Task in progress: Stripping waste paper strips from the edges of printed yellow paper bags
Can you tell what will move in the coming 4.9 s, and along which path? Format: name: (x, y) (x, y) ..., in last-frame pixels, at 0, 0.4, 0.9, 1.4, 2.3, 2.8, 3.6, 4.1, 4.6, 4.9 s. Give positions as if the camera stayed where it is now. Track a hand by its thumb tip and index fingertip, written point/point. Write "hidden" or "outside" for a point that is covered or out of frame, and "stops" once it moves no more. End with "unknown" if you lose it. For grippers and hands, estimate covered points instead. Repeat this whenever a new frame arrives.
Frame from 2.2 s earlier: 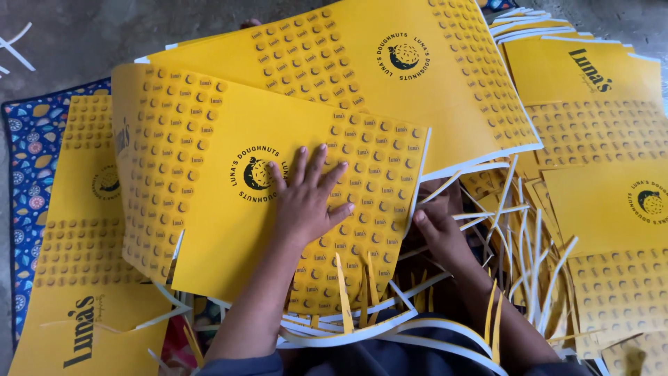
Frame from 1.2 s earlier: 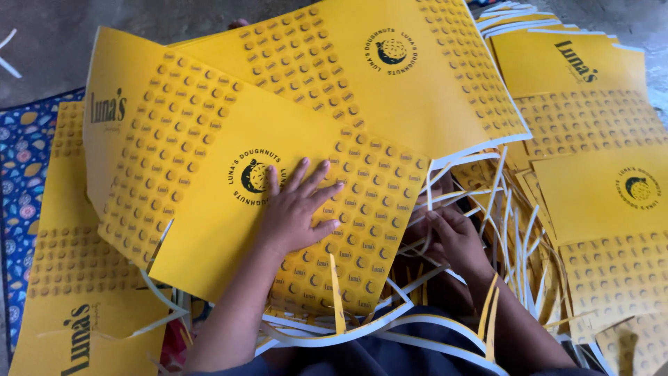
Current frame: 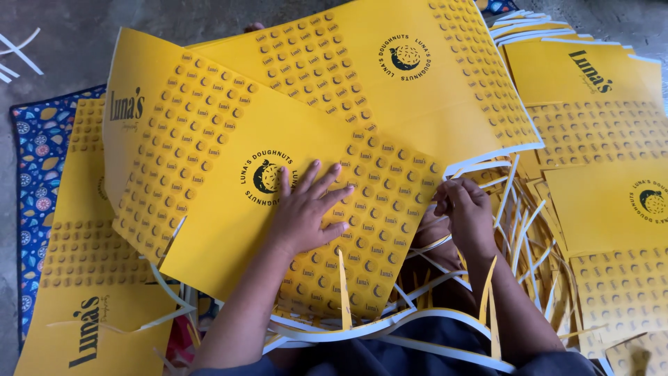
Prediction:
yellow printed paper bag sheet: (240, 170) (240, 171) (244, 164) (250, 163) (242, 157) (238, 174) (517, 153) outside (590, 148) (590, 148)
white waste paper strip: (433, 245) (434, 233) (436, 232) (445, 240) hidden hidden hidden hidden hidden hidden
left hand: (347, 223)/(351, 190) (345, 223)/(351, 189) (346, 224)/(358, 191) (354, 228)/(366, 194) (352, 157)/(344, 134) (368, 300)/(356, 255) (447, 336)/(472, 305) (435, 320)/(443, 290) (414, 309)/(413, 278) (385, 304)/(371, 268)
right hand: (447, 183)/(441, 190) (435, 179)/(433, 189) (453, 183)/(449, 196) (476, 186)/(466, 202) (393, 261)/(412, 223) (387, 259)/(386, 267) (655, 327)/(650, 335) (635, 344)/(627, 344) (655, 348)/outside (619, 291)/outside

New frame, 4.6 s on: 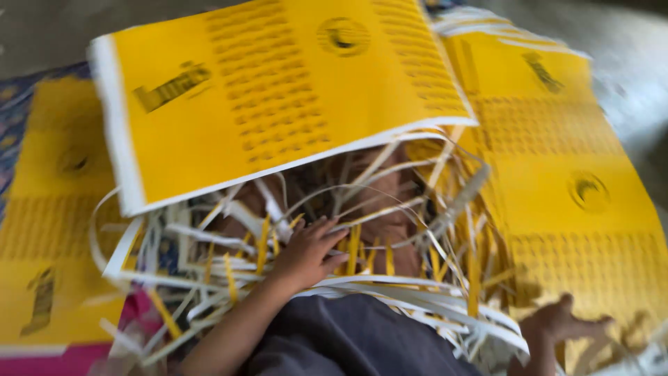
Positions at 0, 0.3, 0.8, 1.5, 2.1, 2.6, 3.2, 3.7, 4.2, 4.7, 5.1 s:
yellow printed paper bag sheet: (308, 78) (308, 78) (308, 78) (308, 78) (306, 66) (304, 66) (306, 77) (337, 72) (354, 89) (366, 88) (364, 88)
white waste paper strip: hidden hidden hidden (163, 183) (163, 183) (163, 183) (163, 183) (163, 183) (163, 183) (188, 209) (172, 215)
left hand: (345, 256)/(347, 230) (319, 252)/(309, 222) (214, 230)/(205, 214) (157, 221)/(151, 210) (139, 215)/(119, 198) (136, 195)/(101, 179) (167, 275)/(172, 267) (151, 218)/(110, 189) (173, 189)/(150, 175) (156, 146)/(166, 147) (136, 157)/(147, 159)
right hand: (565, 296)/(609, 318) (516, 232)/(559, 224) (311, 183)/(299, 168) (295, 153)/(288, 151) (307, 165)/(294, 154) (281, 164)/(268, 154) (306, 176)/(303, 156) (299, 151)/(289, 131) (284, 187)/(278, 170) (281, 164)/(273, 135) (274, 163)/(267, 136)

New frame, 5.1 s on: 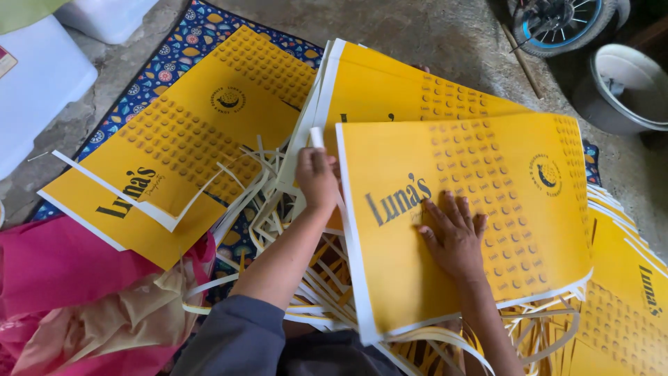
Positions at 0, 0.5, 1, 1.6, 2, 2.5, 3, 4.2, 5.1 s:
yellow printed paper bag sheet: (509, 207) (512, 211) (516, 211) (517, 211) (520, 208) (521, 207) (517, 207) (528, 212) (523, 209)
white waste paper strip: (350, 230) (347, 224) (353, 225) (355, 221) (356, 218) (357, 217) (362, 221) (361, 286) (401, 297)
left hand: (322, 151)/(326, 157) (354, 176)/(343, 175) (347, 194)/(344, 182) (344, 204)/(344, 185) (342, 207)/(336, 182) (356, 236)/(344, 193) (351, 239)/(343, 200) (369, 238)/(364, 211) (419, 201)/(414, 170)
right hand: (419, 226)/(426, 200) (418, 219)/(428, 195) (419, 216)/(429, 193) (419, 214)/(429, 192) (422, 209)/(432, 188) (422, 202)/(431, 183) (420, 200)/(429, 182) (378, 294)/(360, 294) (376, 285)/(369, 299)

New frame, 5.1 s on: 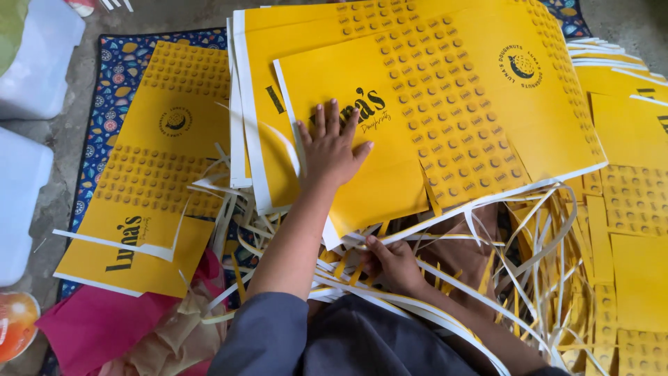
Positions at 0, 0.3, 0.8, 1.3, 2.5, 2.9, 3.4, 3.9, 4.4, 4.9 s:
yellow printed paper bag sheet: (485, 102) (483, 104) (486, 103) (492, 106) (447, 126) (448, 129) (449, 130) (449, 138) (442, 141) (370, 137)
white waste paper strip: (381, 240) (375, 235) (366, 238) (376, 231) (405, 226) (411, 242) (437, 231) (442, 237) (460, 240) (447, 246)
left hand: (369, 140)/(356, 110) (370, 142)/(356, 112) (372, 142)/(358, 112) (372, 142)/(359, 111) (406, 135)/(395, 100) (407, 132)/(395, 100) (407, 133)/(395, 101) (406, 135)/(397, 104) (397, 140)/(389, 105) (375, 145)/(366, 106)
right hand: (365, 236)/(364, 251) (370, 232)/(363, 249) (339, 242)/(337, 261) (371, 231)/(363, 246) (400, 220)/(395, 238) (402, 237)/(401, 254) (451, 221)/(441, 235) (446, 229)/(434, 245) (469, 228)/(448, 244) (455, 226)/(452, 252)

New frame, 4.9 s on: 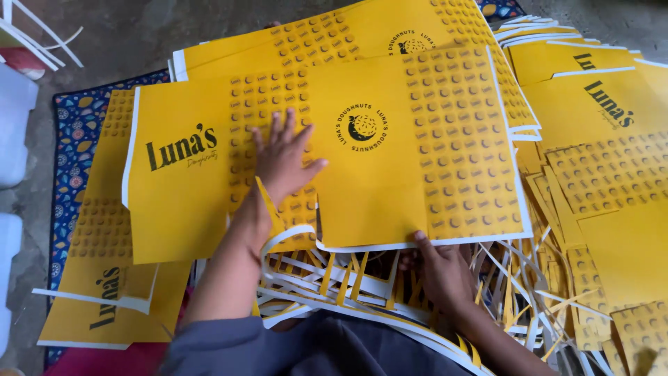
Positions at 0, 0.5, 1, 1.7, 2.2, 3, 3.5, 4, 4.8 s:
yellow printed paper bag sheet: (318, 155) (315, 154) (283, 161) (273, 163) (271, 163) (258, 162) stops
white waste paper strip: (412, 245) (418, 251) (436, 255) (428, 250) (437, 263) (421, 281) (431, 287) (429, 284) (435, 281)
left hand: (325, 161)/(311, 125) (355, 151)/(327, 115) (320, 159)/(293, 122) (384, 158)/(366, 120) (380, 161)/(366, 121) (356, 180)/(350, 135) stops
right hand: (415, 225)/(419, 250) (412, 245)/(403, 258) (447, 246)/(430, 250) (433, 236)/(424, 257) (439, 254)/(429, 261) (424, 260)/(422, 269) (429, 265)/(434, 278) (421, 252)/(418, 266) (435, 241)/(424, 243)

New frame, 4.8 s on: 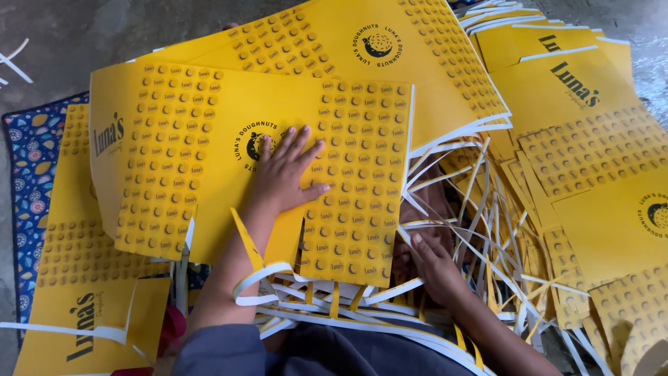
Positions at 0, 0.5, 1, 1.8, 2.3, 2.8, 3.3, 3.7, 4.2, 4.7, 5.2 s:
yellow printed paper bag sheet: (223, 169) (224, 168) (226, 168) (225, 175) (223, 169) (225, 163) (221, 153) (322, 144) outside (603, 166) (613, 160)
white waste paper strip: (417, 277) (418, 280) (416, 281) (406, 277) (411, 275) (416, 273) (433, 303) hidden hidden hidden hidden
left hand: (328, 186)/(321, 141) (328, 197)/(323, 154) (328, 197)/(323, 154) (323, 209)/(323, 166) (322, 211)/(322, 169) (323, 231)/(325, 197) (310, 256)/(319, 242) (427, 263)/(449, 254) (404, 235)/(414, 214) (310, 208)/(300, 181) (256, 234)/(238, 206)
right hand: (415, 237)/(404, 240) (410, 224)/(403, 219) (397, 214)/(395, 220) (409, 179)/(406, 187) (426, 189)/(423, 197) (444, 187)/(457, 179) (412, 226)/(399, 228) (501, 241)/(511, 229) (644, 304)/(663, 311) (626, 319)/(629, 316) (604, 215)/(634, 201)

